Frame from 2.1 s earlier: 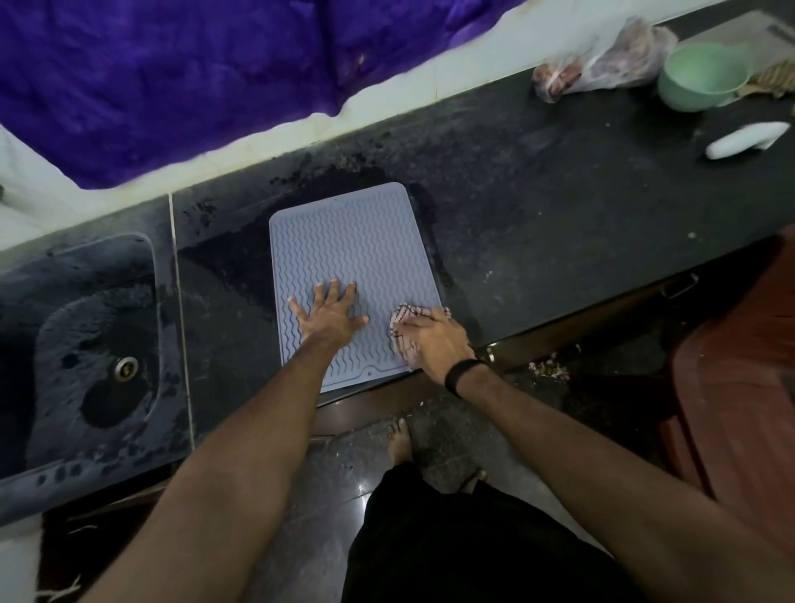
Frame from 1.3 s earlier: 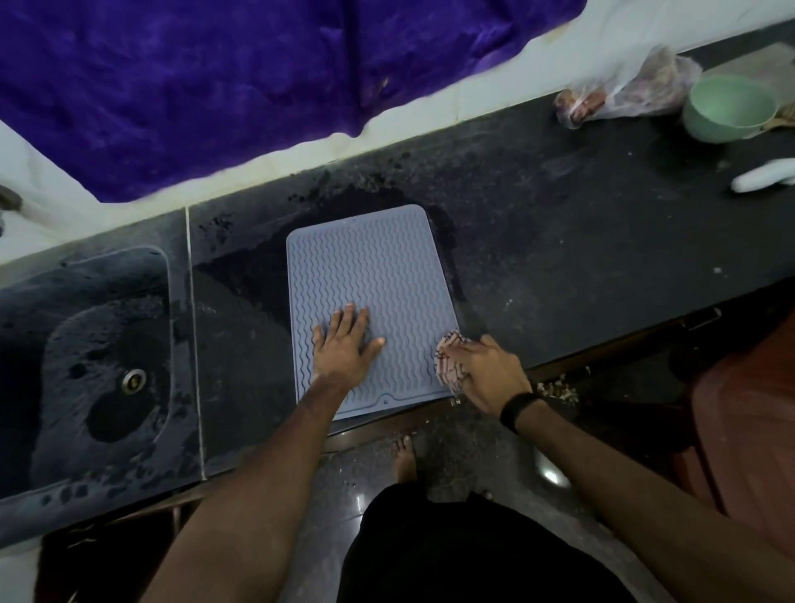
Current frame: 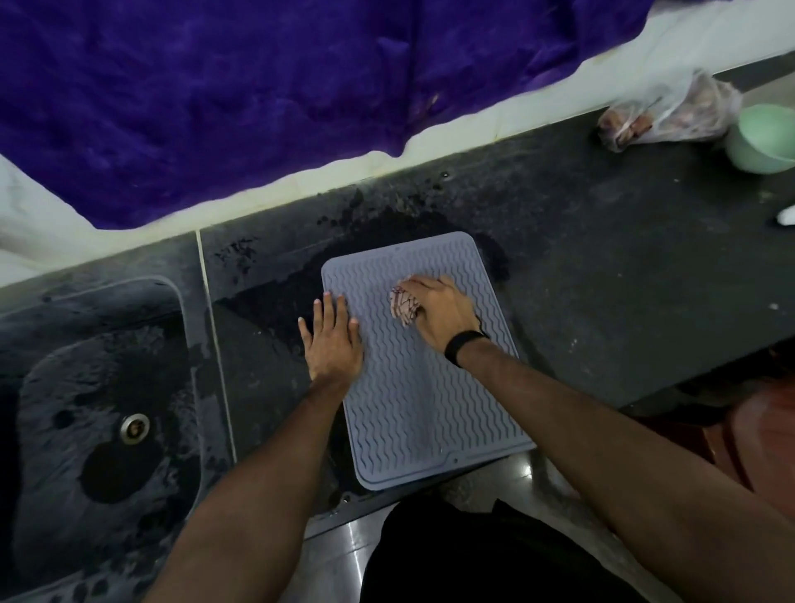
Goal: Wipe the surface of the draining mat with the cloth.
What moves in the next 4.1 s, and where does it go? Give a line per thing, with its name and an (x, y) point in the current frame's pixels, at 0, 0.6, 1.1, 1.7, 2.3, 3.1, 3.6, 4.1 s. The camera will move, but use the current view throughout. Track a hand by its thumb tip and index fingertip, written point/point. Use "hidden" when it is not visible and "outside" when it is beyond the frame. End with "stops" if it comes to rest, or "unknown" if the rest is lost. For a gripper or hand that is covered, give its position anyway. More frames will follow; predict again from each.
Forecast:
checkered cloth: (409, 302) (407, 367) (395, 396) (412, 421) (456, 439) (446, 381) (371, 332) (364, 365)
left hand: (352, 318)/(336, 295) (350, 319)/(336, 296) (360, 346)/(346, 320) (360, 354)/(343, 327) (357, 364)/(337, 338) (337, 371)/(309, 350) (333, 355)/(276, 330) (336, 356)/(275, 324)
right hand: (423, 314)/(406, 283) (418, 394)/(395, 364) (405, 423)/(376, 391) (419, 455)/(393, 420) (469, 469)/(440, 435) (468, 395)/(442, 366) (391, 337)/(367, 310) (380, 381)/(350, 351)

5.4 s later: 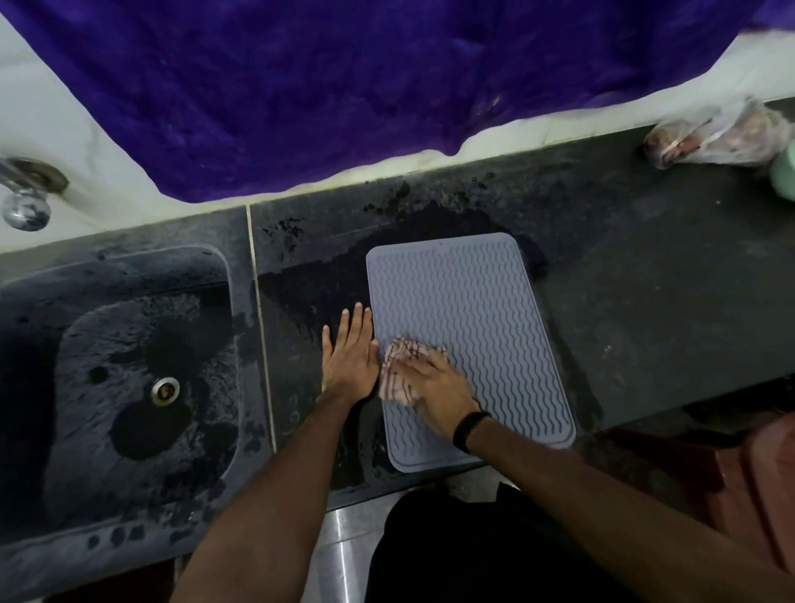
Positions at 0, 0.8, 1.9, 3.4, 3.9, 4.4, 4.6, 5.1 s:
checkered cloth: (409, 369) (429, 281) (410, 334) (443, 321) (411, 335) (447, 393) (480, 376) (447, 414)
left hand: (372, 338)/(363, 307) (372, 310)/(355, 286) (370, 319)/(356, 293) (371, 325)/(359, 300) (370, 325)/(357, 300) (370, 324)/(357, 300) (370, 324)/(358, 300) (370, 356)/(353, 333)
right hand: (421, 396)/(397, 358) (450, 294)/(428, 262) (427, 355)/(405, 318) (454, 342)/(439, 304) (427, 346)/(402, 318) (464, 421)/(432, 392) (497, 403)/(477, 369) (463, 443)/(434, 409)

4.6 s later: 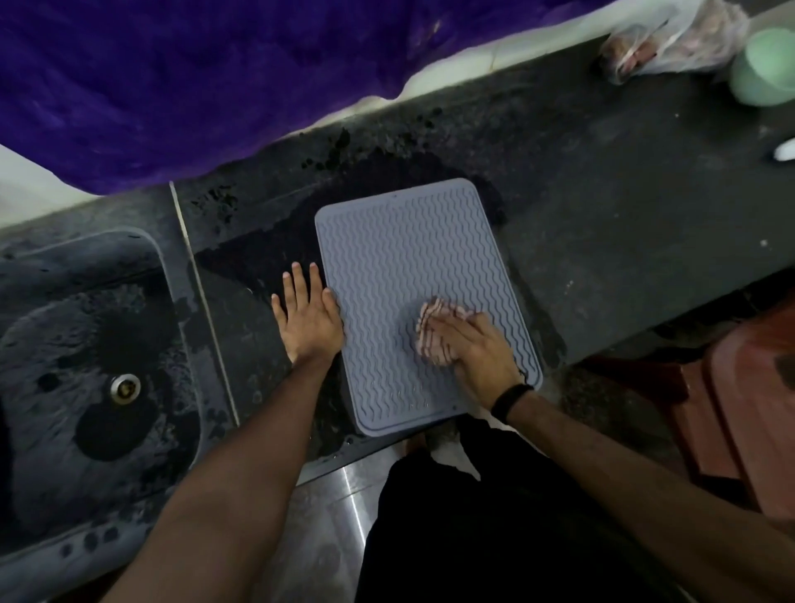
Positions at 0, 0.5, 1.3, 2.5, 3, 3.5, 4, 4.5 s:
checkered cloth: (441, 331) (411, 373) (422, 399) (419, 413) (477, 377) (413, 382) (408, 397) (406, 427)
left hand: (323, 292)/(307, 268) (327, 325)/(306, 303) (333, 339)/(308, 319) stops
right hand: (460, 356)/(437, 324) (430, 400)/(398, 371) (441, 422)/(406, 389) (436, 435)/(404, 409) (496, 403)/(472, 369) (426, 408)/(404, 367) (426, 424)/(397, 388) (426, 445)/(392, 412)

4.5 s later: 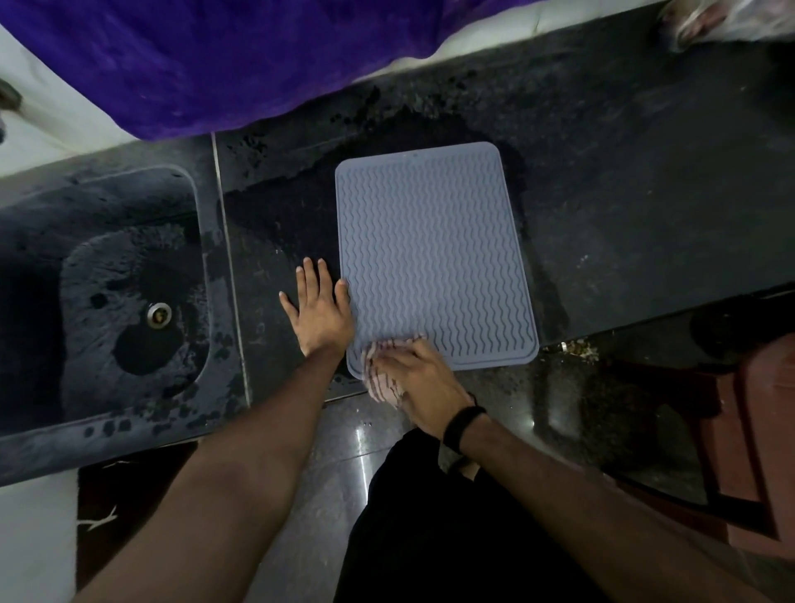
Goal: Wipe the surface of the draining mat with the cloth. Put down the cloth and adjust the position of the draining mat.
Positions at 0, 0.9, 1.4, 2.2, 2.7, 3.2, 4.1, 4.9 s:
checkered cloth: (389, 369) (398, 283) (390, 213) (460, 174) (552, 186) (413, 147) (251, 167) (257, 166)
left hand: (337, 283)/(316, 264) (338, 270)/(313, 251) (333, 215)/(311, 197) (335, 215)/(316, 199) (338, 215)/(314, 200) (304, 235)/(270, 218) (262, 223)/(245, 208) (354, 245)/(348, 262)
right hand: (405, 389)/(378, 354) (422, 292)/(395, 262) (409, 217)/(387, 188) (460, 176)/(458, 152) (569, 208)/(560, 174) (427, 157)/(412, 132) (254, 187)/(244, 154) (483, 212)/(523, 211)

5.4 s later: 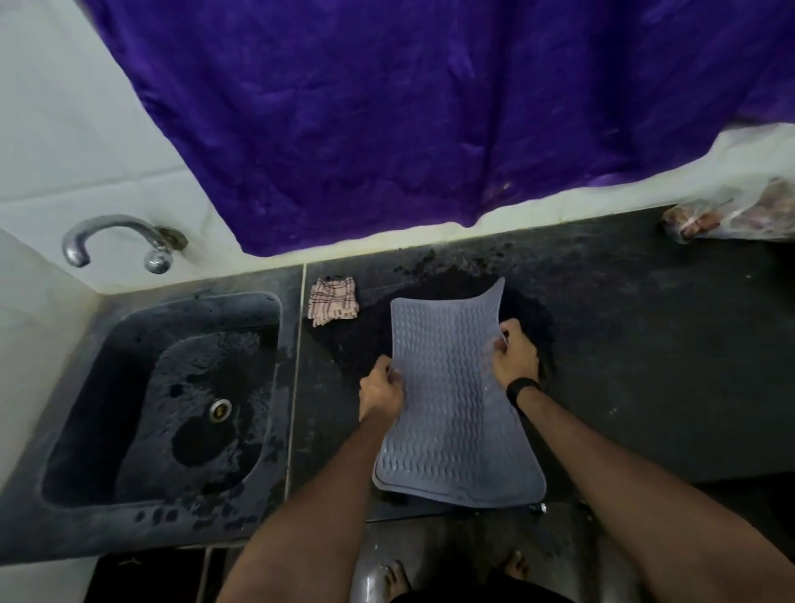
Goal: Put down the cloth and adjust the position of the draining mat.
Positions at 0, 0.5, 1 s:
gray silicone draining mat: (452, 392) (362, 410) (362, 422)
left hand: (391, 373)/(393, 373) (289, 397)/(289, 406) (292, 412)/(293, 416)
right hand: (501, 340)/(501, 337) (426, 352)/(426, 349) (422, 364)/(426, 359)

